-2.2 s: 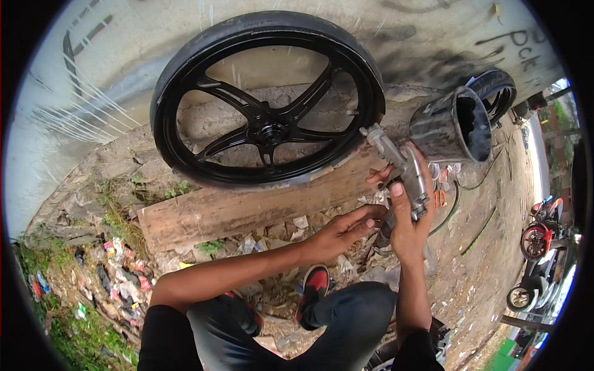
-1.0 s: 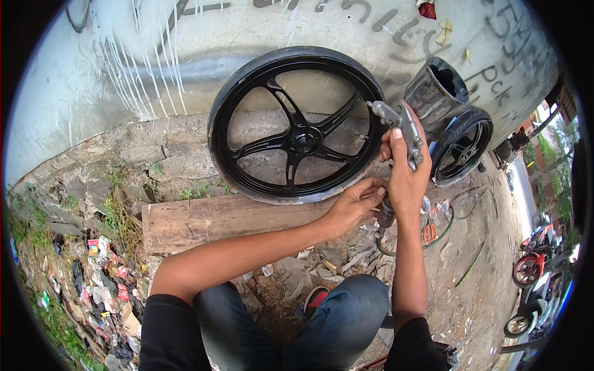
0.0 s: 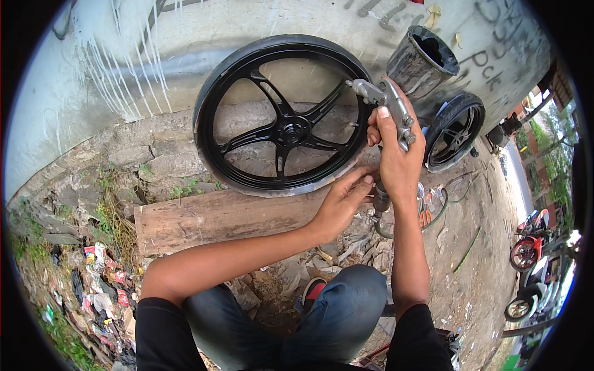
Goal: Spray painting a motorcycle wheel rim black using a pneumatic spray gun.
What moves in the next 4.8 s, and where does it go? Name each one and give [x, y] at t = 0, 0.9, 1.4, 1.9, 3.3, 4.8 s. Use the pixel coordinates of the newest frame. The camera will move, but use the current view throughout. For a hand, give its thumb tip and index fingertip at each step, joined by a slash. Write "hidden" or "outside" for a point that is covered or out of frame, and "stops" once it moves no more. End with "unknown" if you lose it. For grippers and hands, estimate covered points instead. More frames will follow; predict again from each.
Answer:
metal spray gun with paint cup: [394, 102] [416, 148] [400, 172] [376, 193] [374, 156] [388, 183]
left hand: [370, 179]/[377, 169] [342, 243]/[338, 231] [317, 262]/[317, 251] [274, 255]/[276, 245] [222, 299]/[219, 313] [196, 64]/[194, 67]
right hand: [380, 109]/[384, 84] [405, 150]/[411, 133] [391, 175]/[396, 160] [367, 197]/[371, 183] [367, 164]/[365, 147] [379, 187]/[380, 171]

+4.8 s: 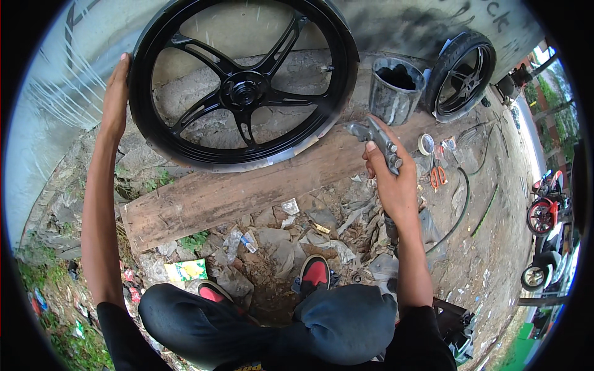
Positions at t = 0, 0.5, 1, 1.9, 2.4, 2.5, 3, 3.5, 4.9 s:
metal spray gun with paint cup: [381, 139] [364, 165] [411, 149] [365, 172] [383, 166] [393, 162] [411, 153] [406, 147] [425, 136]
black five-spoke motorcycle wheel with masked tire: [243, 92] [264, 94] [319, 98] [351, 96] [359, 93] [358, 93] [359, 83] [366, 93] [373, 108]
left hand: [122, 54]/[132, 55] [142, 36]/[143, 39] outside [423, 13]/outside [437, 21]/[415, 7] [442, 21]/[419, 7] [431, 15]/[413, 2] [449, 31]/[430, 13] [449, 28]/[440, 18]
right hand: [369, 147]/[369, 124] [359, 173]/[360, 151] [401, 156]/[407, 136] [357, 178]/[359, 159] [375, 169]/[378, 154] [386, 164]/[390, 150] [405, 154]/[409, 140] [400, 149]/[404, 137] [415, 137]/[421, 127]

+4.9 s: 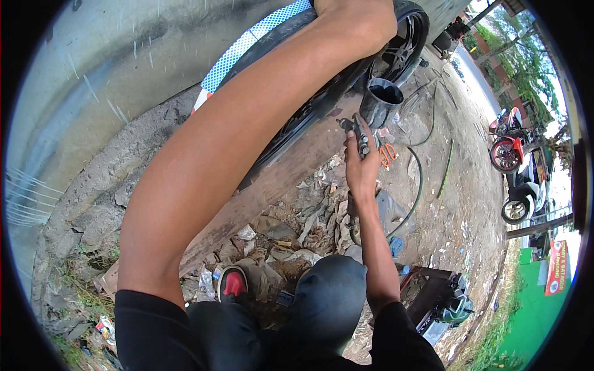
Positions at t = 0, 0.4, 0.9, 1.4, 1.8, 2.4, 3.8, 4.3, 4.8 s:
metal spray gun with paint cup: [360, 131] [384, 121] [350, 147] [357, 152] [387, 140] [332, 202] [325, 183] [345, 145] [372, 125]
black five-spoke motorcycle wheel with masked tire: [299, 111] [289, 98] [287, 106] [276, 113] [279, 127] [298, 166] [308, 125] [310, 120] [311, 118]
left hand: [368, 11]/outside [359, 3]/outside outside [176, 185]/[148, 148] [177, 201]/[155, 158] [226, 130]/[254, 49] [377, 28]/[356, 5] [373, 26]/[354, 6] [373, 26]/[351, 4]
right hand: [349, 136]/[354, 121] [374, 125]/[383, 106] [342, 150]/[349, 131] [348, 158]/[353, 139] [376, 144]/[385, 124] [326, 208]/[326, 187] [319, 187]/[320, 169] [337, 147]/[341, 132] [363, 126]/[368, 111]

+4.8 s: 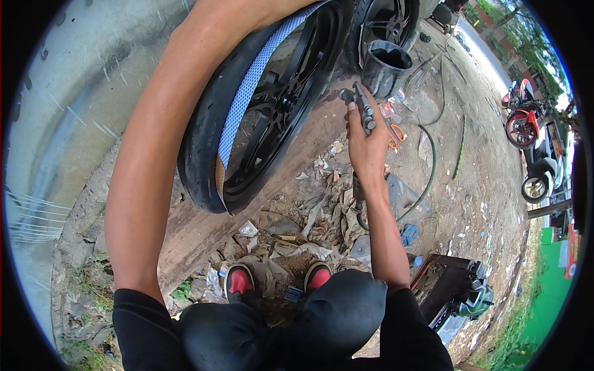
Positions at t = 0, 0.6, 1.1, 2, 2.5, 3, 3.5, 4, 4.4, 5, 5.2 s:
metal spray gun with paint cup: [363, 104] [356, 100] [336, 132] [378, 74] [406, 75] [396, 64] [376, 77] [353, 106] [336, 141] [388, 105] [387, 117]
right hand: [351, 106]/[357, 89] [346, 103]/[353, 86] [329, 137]/[333, 117] [365, 77]/[372, 59] [384, 84]/[394, 55] [378, 68]/[391, 43] [364, 78]/[373, 61] [345, 109]/[353, 92] [330, 144]/[332, 124] [377, 113]/[377, 92] [376, 126]/[372, 99]

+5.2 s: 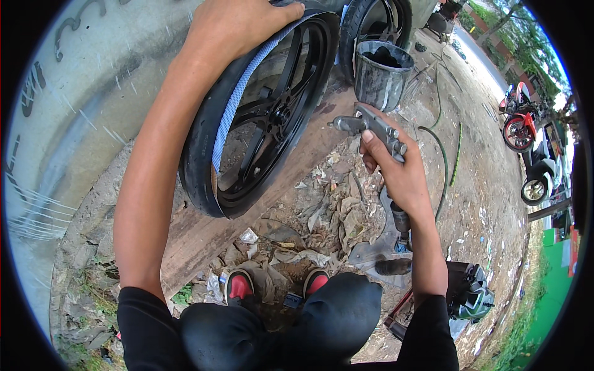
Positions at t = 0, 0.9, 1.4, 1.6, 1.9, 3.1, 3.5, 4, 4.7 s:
metal spray gun with paint cup: [376, 125] [371, 100] [364, 98] [363, 94] [366, 87] [338, 193] [339, 197] [346, 177] [347, 182]
black five-spoke motorcycle wheel with masked tire: [276, 114] [269, 122] [273, 125] [274, 127] [275, 127] [244, 110] [241, 111] stops
left hand: [298, 9]/outside [280, 20]/outside [284, 25]/[272, 1] [288, 27]/[276, 2] [294, 28]/[280, 2] [196, 14]/[194, 7] [171, 23]/[172, 21] [298, 216]/[296, 202] [336, 236]/[343, 232]
right hand: [366, 133]/[362, 109] [360, 107]/[357, 86] [351, 108]/[345, 87] [351, 101]/[347, 82] [353, 91]/[351, 75] [326, 215]/[324, 176] [327, 217]/[323, 179] [335, 196]/[335, 159] [332, 194]/[336, 162]

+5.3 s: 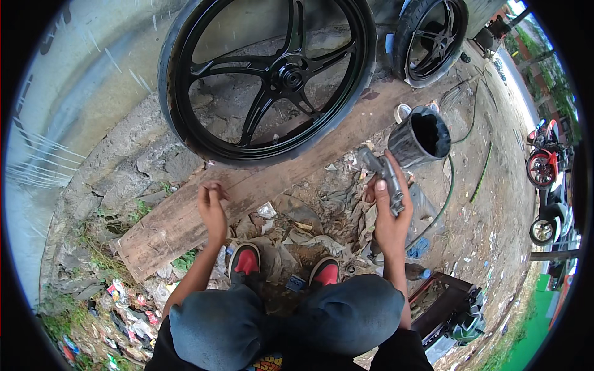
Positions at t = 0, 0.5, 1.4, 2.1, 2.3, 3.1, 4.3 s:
metal spray gun with paint cup: [388, 173] [372, 158] [393, 184] [464, 151] [457, 161] [447, 153] [426, 154]
black five-spoke motorcycle wheel with masked tire: [290, 77] [294, 77] [271, 84] [344, 84] [355, 73] [359, 71] [351, 65]
left hand: [219, 187]/[221, 182] [217, 167]/[197, 144] [193, 169]/[172, 140] [283, 74]/[268, 24] [314, 60]/[295, 11] [359, 28]/outside [357, 13]/outside
right hand: [378, 182]/[383, 158] [360, 170]/[361, 139] [382, 197]/[384, 160] [453, 160]/[457, 126] [445, 170]/[449, 133] [436, 160]/[436, 124] [415, 163]/[417, 132]

